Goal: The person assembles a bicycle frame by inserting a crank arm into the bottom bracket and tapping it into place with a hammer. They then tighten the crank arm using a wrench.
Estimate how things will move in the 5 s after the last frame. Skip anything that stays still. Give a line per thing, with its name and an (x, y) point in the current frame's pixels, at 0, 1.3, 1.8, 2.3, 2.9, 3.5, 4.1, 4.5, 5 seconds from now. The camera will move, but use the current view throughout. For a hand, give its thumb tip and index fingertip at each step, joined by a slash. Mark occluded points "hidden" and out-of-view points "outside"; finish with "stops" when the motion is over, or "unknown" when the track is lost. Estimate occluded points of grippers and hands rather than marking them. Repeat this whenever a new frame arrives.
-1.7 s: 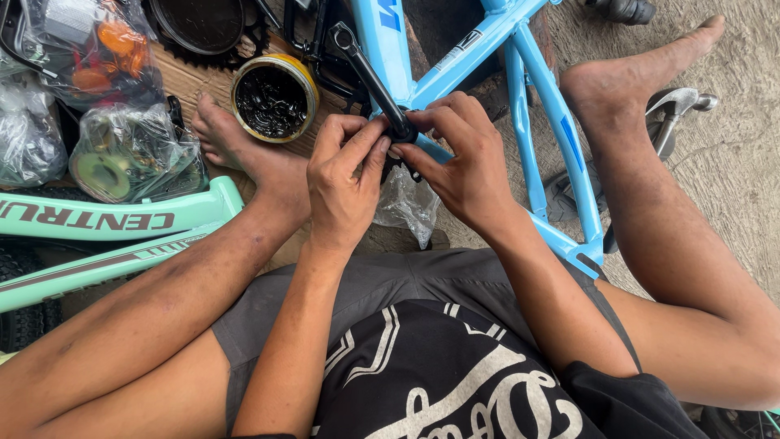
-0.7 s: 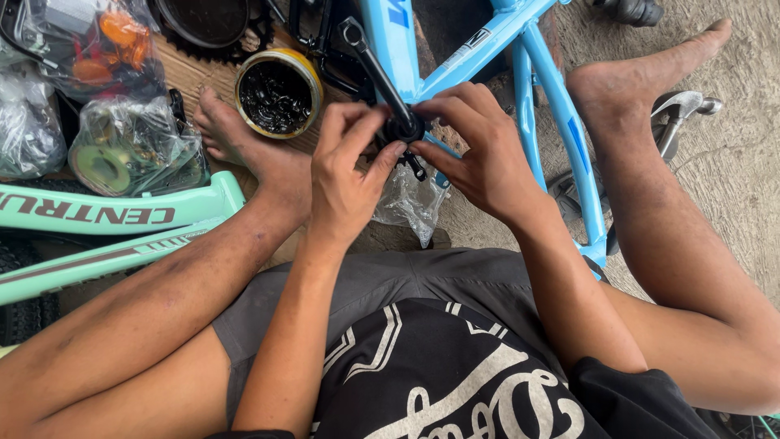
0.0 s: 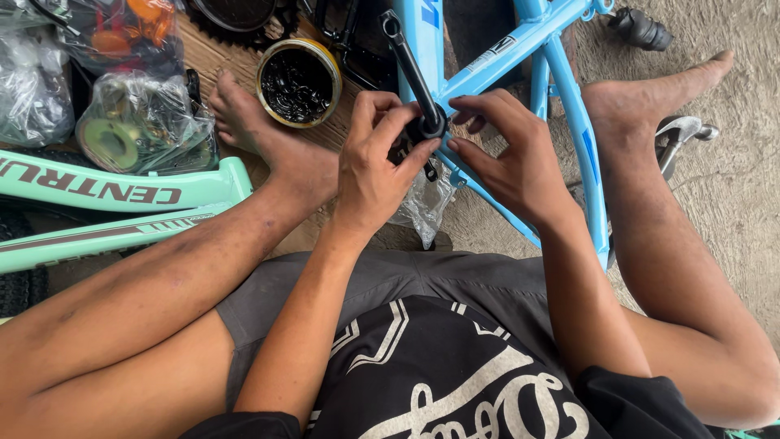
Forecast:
left hand: (438, 143)/(420, 111) (440, 144)/(418, 112) (441, 147)/(423, 100) (433, 146)/(409, 120) (431, 147)/(404, 112) (429, 149)/(393, 98) (429, 150)/(406, 107) (430, 148)/(405, 122) (433, 150)/(413, 98)
right hand: (449, 149)/(450, 103) (445, 129)/(440, 111) (464, 120)/(464, 101) (467, 125)/(469, 105) (463, 130)/(465, 108) (459, 131)/(460, 112) (455, 135)/(457, 113) stops

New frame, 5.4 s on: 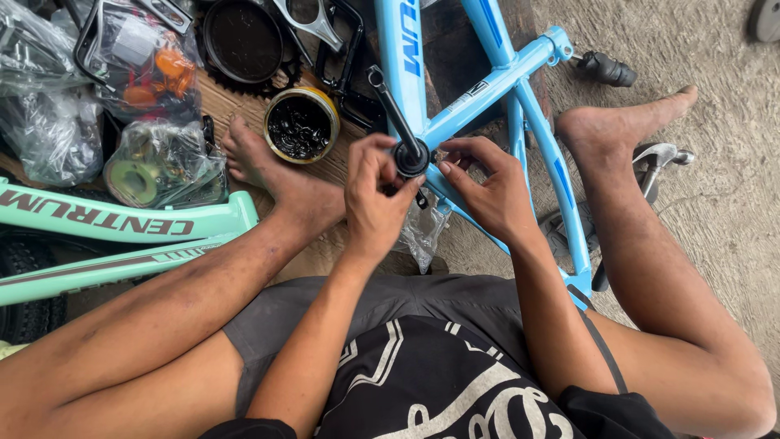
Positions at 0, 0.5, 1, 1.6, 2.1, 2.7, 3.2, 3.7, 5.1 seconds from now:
black crank arm: (394, 113) (394, 113) (393, 112) (394, 112) (395, 114) (387, 119) (373, 122) (386, 110) hidden
left hand: (422, 176)/(399, 157) (423, 180)/(404, 145) (422, 175)/(402, 164) (419, 173)/(412, 139) (416, 172)/(416, 143) (410, 176)/(408, 150) (409, 174)/(399, 151) (421, 166)/(407, 145) (152, 351)/(130, 353)
right hand: (442, 168)/(443, 148) (441, 167)/(441, 147) (440, 169)/(441, 147) (439, 169)/(438, 148) (435, 171)/(435, 149) (428, 174)/(428, 152) (424, 173)/(422, 151) (444, 157)/(446, 140) outside

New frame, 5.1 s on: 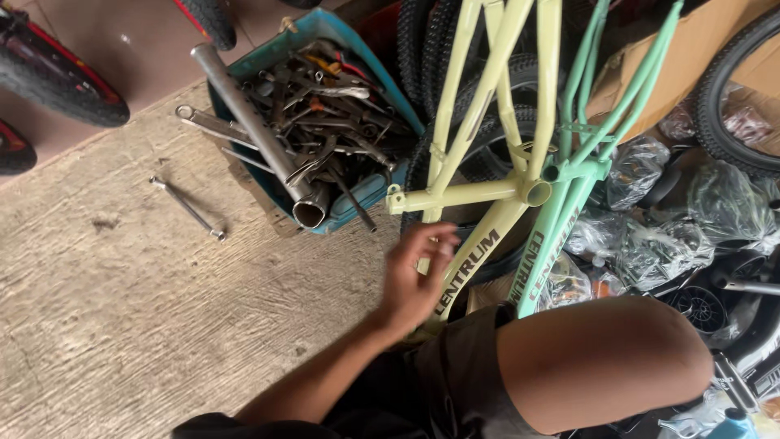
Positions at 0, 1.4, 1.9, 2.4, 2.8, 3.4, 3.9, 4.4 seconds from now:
silver adjustable wrench: (229, 130) (434, 224) outside outside outside outside outside outside
left hand: (450, 243)/(453, 227) outside/(516, 414) outside outside outside outside outside outside
right hand: (681, 420)/(689, 407) outside/(554, 371) outside outside outside outside outside outside

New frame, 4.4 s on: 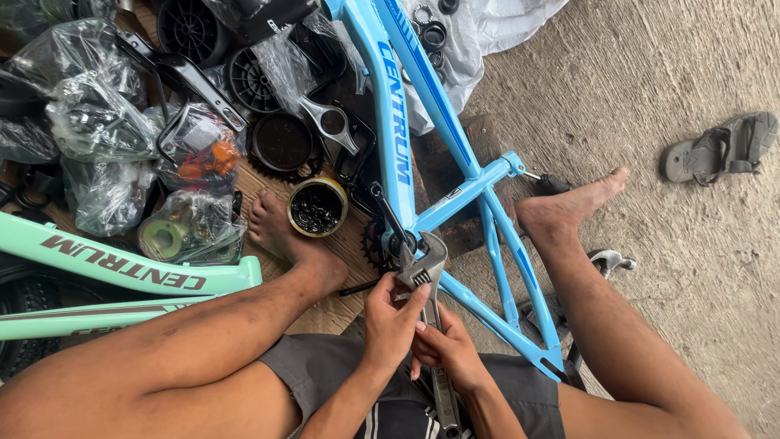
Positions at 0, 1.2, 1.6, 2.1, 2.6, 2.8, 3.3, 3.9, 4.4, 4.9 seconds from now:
left hand: (422, 284)/(419, 286) (419, 282)/(419, 285) (414, 285)/(414, 285) (409, 283)/(410, 286) (414, 284)/(416, 280) (413, 285)/(417, 283) (396, 263)/(381, 236) (390, 263)/(383, 237) (392, 266)/(384, 239) (381, 259)/(382, 235)
right hand: (419, 320)/(409, 313) (417, 318)/(410, 319) (411, 322)/(406, 323) (407, 322)/(403, 325) (412, 321)/(407, 325) (409, 323)/(406, 326) (413, 317)/(400, 328) (413, 314)/(398, 328) (418, 315)/(401, 331) (413, 304)/(397, 325)

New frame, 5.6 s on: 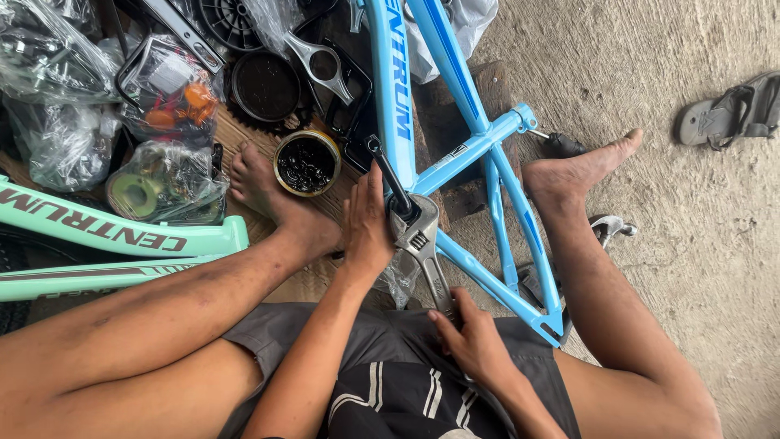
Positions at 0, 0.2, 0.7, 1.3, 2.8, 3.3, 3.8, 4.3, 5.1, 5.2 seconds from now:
silver adjustable wrench: (440, 288) (454, 281) (465, 276) (467, 275) (511, 227) (504, 224) (506, 223) (500, 221) (504, 195) (507, 188)
left hand: (408, 208)/(371, 156) (415, 209)/(375, 158) (418, 210)/(378, 156) (420, 216)/(384, 156) (418, 224)/(381, 154) (416, 222)/(377, 158) (422, 221)/(377, 161) (422, 221)/(377, 162) (427, 222)/(380, 167) (431, 229)/(382, 169)
right hand: (432, 316)/(445, 298) (449, 304)/(465, 302) (462, 297)/(480, 297) (465, 302)/(482, 303) (524, 236)/(542, 224) (507, 238)/(533, 225) (511, 239)/(534, 225) (501, 236)/(527, 223) (508, 210)/(533, 183) (511, 201)/(535, 171)

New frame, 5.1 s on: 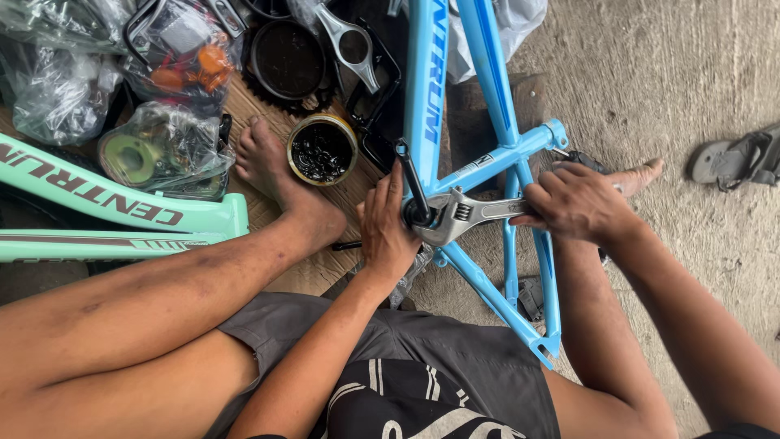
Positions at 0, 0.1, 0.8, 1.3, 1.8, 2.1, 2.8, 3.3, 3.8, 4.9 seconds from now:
silver adjustable wrench: (512, 207) (516, 200) (519, 166) (509, 152) (501, 139) (498, 136) (491, 125) (505, 115) (555, 193) (506, 228)
black crank arm: (413, 182) (415, 182) (430, 200) (437, 215) (434, 209) (431, 207) (426, 206) (418, 183) (411, 176) (388, 188)
light blue bicycle frame: (484, 167) (487, 168) (495, 177) (505, 186) (506, 177) (504, 175) (502, 174) (495, 165) (490, 164) (477, 165)
black threaded bearing ring: (420, 215) (422, 216) (433, 225) (434, 228) (433, 222) (432, 221) (427, 219) (420, 215) (413, 212) (413, 212)
left hand: (430, 224)/(392, 161) (433, 231)/(393, 164) (445, 233)/(406, 172) (453, 239)/(416, 185) (450, 235)/(422, 180) (451, 232)/(419, 177) (448, 222)/(415, 165) (445, 218)/(408, 157) (405, 214)/(401, 166) (413, 155)/(388, 156)
right hand: (514, 223)/(543, 200) (518, 214)/(546, 188) (524, 162)/(537, 131) (509, 106)/(527, 109) (498, 92)/(515, 93) (498, 93)/(513, 93) (483, 82)/(487, 78) (502, 65)/(498, 69) (556, 197)/(588, 199) (493, 240)/(526, 225)

